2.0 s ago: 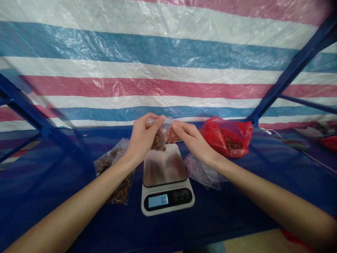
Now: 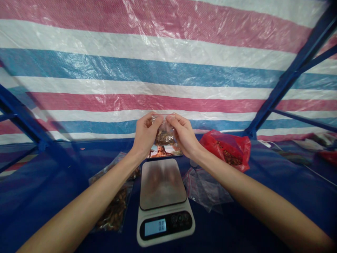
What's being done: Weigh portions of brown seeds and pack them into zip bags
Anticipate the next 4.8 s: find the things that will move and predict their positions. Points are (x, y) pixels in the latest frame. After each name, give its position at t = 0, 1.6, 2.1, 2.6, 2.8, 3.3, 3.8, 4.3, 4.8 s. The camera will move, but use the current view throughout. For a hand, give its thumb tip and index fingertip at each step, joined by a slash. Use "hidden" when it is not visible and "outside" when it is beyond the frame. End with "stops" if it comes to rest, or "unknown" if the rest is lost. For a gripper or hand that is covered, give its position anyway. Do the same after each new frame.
small clear zip bag of brown seeds: (165, 131) (154, 129) (124, 165) (127, 169) stops
left hand: (165, 117)/(163, 122) (151, 110)/(151, 118) (127, 145)/(117, 159) (124, 152)/(126, 148) (126, 152)/(130, 150) (127, 154)/(131, 155) (129, 155)/(133, 158) stops
right hand: (167, 116)/(169, 125) (174, 117)/(178, 125) unknown

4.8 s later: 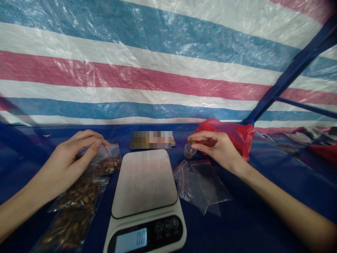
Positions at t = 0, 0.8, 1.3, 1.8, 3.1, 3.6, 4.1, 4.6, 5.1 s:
right hand: (190, 147)/(189, 140) (197, 144)/(194, 142) (192, 150)/(189, 155) (194, 139)/(196, 140) unknown

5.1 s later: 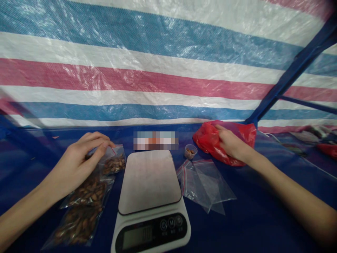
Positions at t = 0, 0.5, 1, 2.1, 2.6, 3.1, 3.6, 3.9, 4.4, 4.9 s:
right hand: (215, 139)/(208, 139) (208, 135)/(202, 135) (210, 134)/(203, 135) (192, 148)/(189, 150) (191, 147)/(185, 147) (181, 156)/(179, 158) (212, 134)/(207, 135) (221, 139)/(210, 134) (212, 136)/(204, 133) (217, 134)/(208, 135)

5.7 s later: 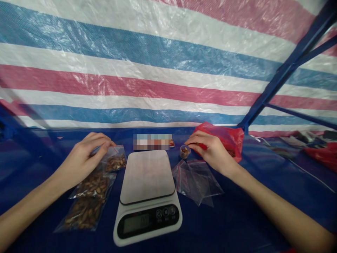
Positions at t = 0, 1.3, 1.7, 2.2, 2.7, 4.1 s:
right hand: (190, 143)/(186, 146) (186, 149)/(179, 151) (184, 148)/(178, 150) (187, 145)/(178, 145) (201, 148)/(181, 137) (188, 142)/(186, 144)

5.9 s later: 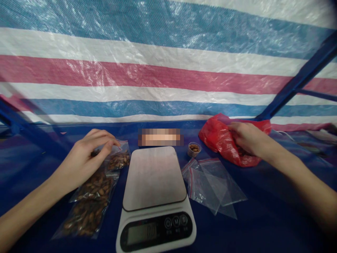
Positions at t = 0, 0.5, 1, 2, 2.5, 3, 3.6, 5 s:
right hand: (237, 134)/(224, 136) (225, 132)/(215, 134) unknown

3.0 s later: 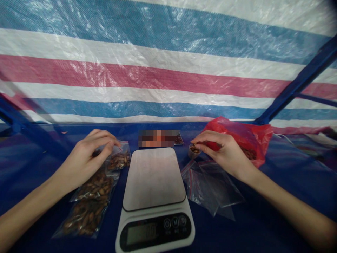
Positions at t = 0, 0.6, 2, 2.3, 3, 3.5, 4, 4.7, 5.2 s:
small clear plastic cup: (194, 151) (194, 151) (194, 151) (194, 151) (194, 151) (194, 151) (194, 151) (195, 143) (158, 170)
right hand: (196, 144)/(192, 144) (197, 147)/(192, 149) (218, 144)/(200, 145) (215, 143)/(199, 147) (212, 219)/(218, 251) (204, 221)/(202, 249) (208, 164)/(198, 170) (191, 147)/(194, 138) (165, 175)/(162, 151)

